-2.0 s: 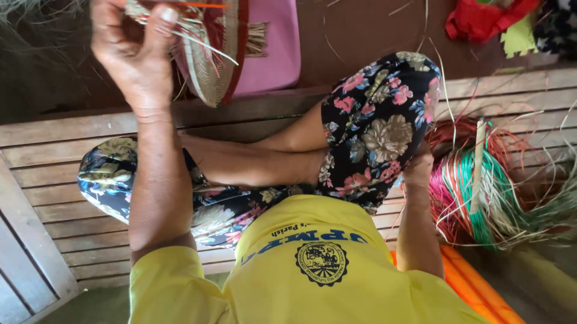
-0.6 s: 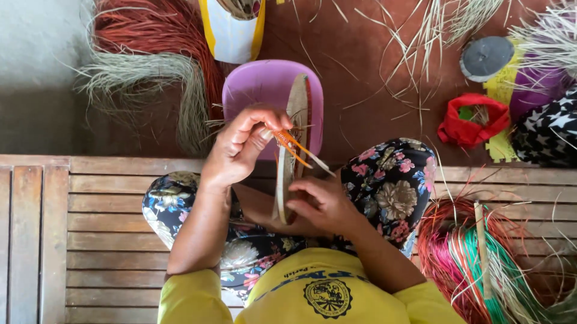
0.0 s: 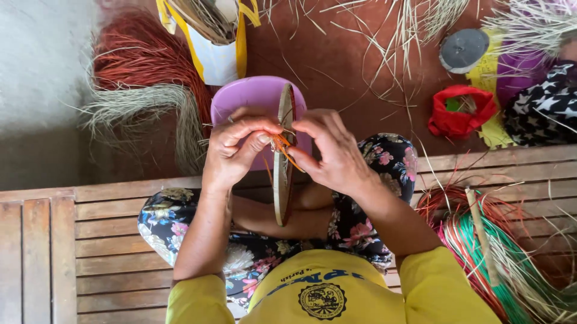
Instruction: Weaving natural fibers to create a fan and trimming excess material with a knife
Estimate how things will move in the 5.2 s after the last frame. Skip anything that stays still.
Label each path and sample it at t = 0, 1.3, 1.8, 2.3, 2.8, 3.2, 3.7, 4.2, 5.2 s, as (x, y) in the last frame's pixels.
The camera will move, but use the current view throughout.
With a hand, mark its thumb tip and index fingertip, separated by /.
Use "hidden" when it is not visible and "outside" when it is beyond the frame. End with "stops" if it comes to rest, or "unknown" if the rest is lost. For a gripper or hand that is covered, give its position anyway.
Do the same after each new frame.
round woven straw fan with red trim: (283, 155) (299, 152) (299, 154) (300, 149) (298, 149) (297, 150) (296, 149) (303, 145) (324, 152)
left hand: (269, 133)/(277, 129) (272, 132)/(270, 131) (262, 131)/(266, 135) (270, 140)/(266, 134) (253, 134)/(253, 132) (260, 136)/(259, 132) (254, 133)/(258, 135) (267, 149)/(256, 134) (266, 171)/(265, 156)
right hand: (290, 147)/(292, 121) (279, 151)/(274, 148) (289, 146)/(282, 143) (282, 154)/(276, 156) (275, 140)/(261, 145) (271, 134)/(258, 130) (289, 147)/(279, 143) (292, 153)/(277, 149) (293, 177)/(278, 168)

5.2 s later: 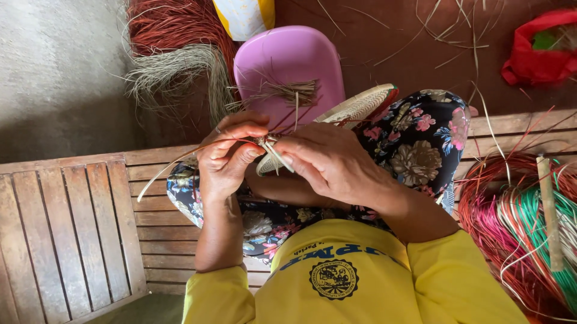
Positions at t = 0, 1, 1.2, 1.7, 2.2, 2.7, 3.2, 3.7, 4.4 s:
round woven straw fan with red trim: (328, 124) (324, 126) (318, 128) (310, 136) (311, 138) (313, 138) (313, 140) (311, 147) (316, 146)
left hand: (261, 147)/(263, 130) (267, 145)/(269, 129) (273, 144)/(276, 130) (279, 135)/(280, 129) (279, 129)/(279, 128) (291, 131)/(284, 122) (299, 133)/(293, 129) (303, 125)/(304, 120) (312, 131)/(318, 111)
right hand: (290, 155)/(271, 146) (285, 149)/(279, 137) (294, 144)/(286, 139) (290, 134)/(292, 132) (288, 146)/(297, 137) (306, 142)/(298, 142) (325, 155)/(300, 148) (312, 139)/(301, 137) (323, 131)/(308, 131)

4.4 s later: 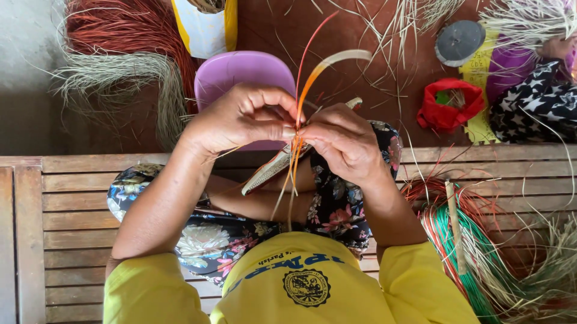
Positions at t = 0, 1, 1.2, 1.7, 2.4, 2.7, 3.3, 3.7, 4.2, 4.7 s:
left hand: (295, 135)/(301, 118) (284, 132)/(287, 125) (283, 127)/(288, 123) (283, 124)/(287, 117) (286, 132)/(288, 122) (281, 128)/(281, 121) (287, 132)/(292, 121) (275, 131)/(276, 117) stops
right hand: (310, 132)/(298, 131) (288, 137)/(282, 123) (292, 138)/(282, 133) (289, 140)/(278, 140) (288, 129)/(285, 107) (290, 142)/(281, 136) (301, 112)/(292, 103) (286, 141)/(290, 122) (284, 141)/(288, 118) (280, 146)/(282, 114)

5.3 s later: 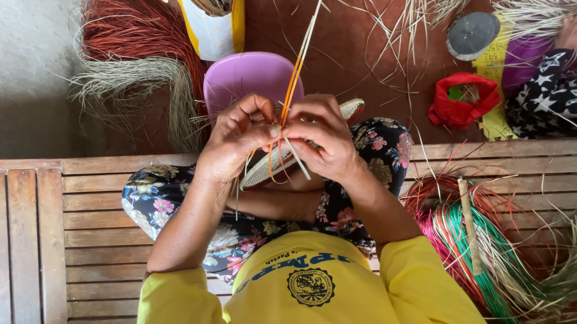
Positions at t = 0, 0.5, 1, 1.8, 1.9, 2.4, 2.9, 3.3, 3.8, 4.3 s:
round woven straw fan with red trim: (299, 145) (296, 147) (294, 148) (299, 147) (297, 146) (294, 147) (293, 149) stops
left hand: (277, 131)/(273, 120) (278, 132)/(272, 122) (276, 132)/(271, 123) (260, 129)/(271, 122) (264, 129)/(268, 124) (266, 133)/(270, 128) (268, 133)/(272, 129) (270, 138)/(269, 131) (272, 143)/(272, 133) (274, 144)/(274, 136)
right hand: (284, 141)/(281, 132) (292, 137)/(280, 133) (285, 127)/(271, 126) (273, 137)/(266, 133) (272, 138)/(264, 134) (273, 160)/(271, 120) (267, 134)/(273, 138) (269, 125)/(271, 130) (271, 130)/(276, 126) (283, 123)/(279, 124)

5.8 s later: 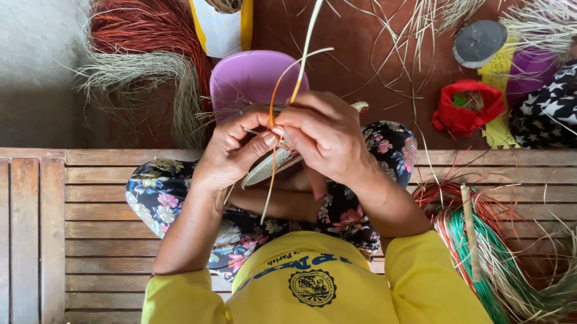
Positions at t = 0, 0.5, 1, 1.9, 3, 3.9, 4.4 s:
round woven straw fan with red trim: (301, 147) (304, 142) (307, 142) (304, 149) (299, 145) (302, 140) (289, 133)
left hand: (278, 138)/(281, 135) (268, 130)/(268, 132) (274, 131)/(274, 131) (266, 141)/(272, 132) (271, 132)/(271, 126) (273, 128)/(271, 110) (251, 110)/(254, 96)
right hand: (285, 122)/(273, 121) (273, 152)/(266, 155) (293, 144)/(288, 138) (282, 125)/(279, 126) (283, 140)/(275, 137) (273, 151)/(261, 149) (311, 82)/(303, 74)

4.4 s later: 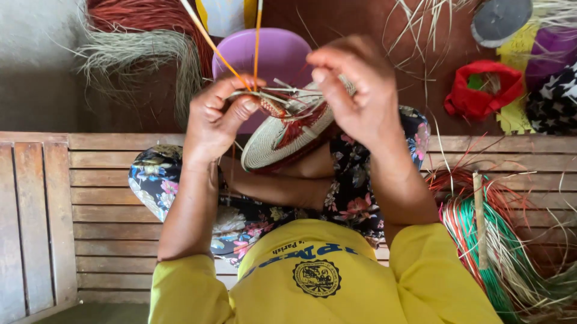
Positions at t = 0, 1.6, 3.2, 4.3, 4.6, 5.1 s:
round woven straw fan with red trim: (296, 124) (286, 124) hidden (106, 58) (103, 54) (107, 62)
bunch of short straw strips: (270, 101) (270, 101) (270, 101) (270, 101) (268, 101) (240, 81)
left hand: (256, 99)/(259, 84) (247, 106)/(246, 89) unknown
right hand: (321, 69)/(312, 60) (248, 91)/(250, 92) (239, 67)/(236, 65) (238, 85)/(240, 87) (218, 98)/(226, 87) (224, 64)/(218, 60)

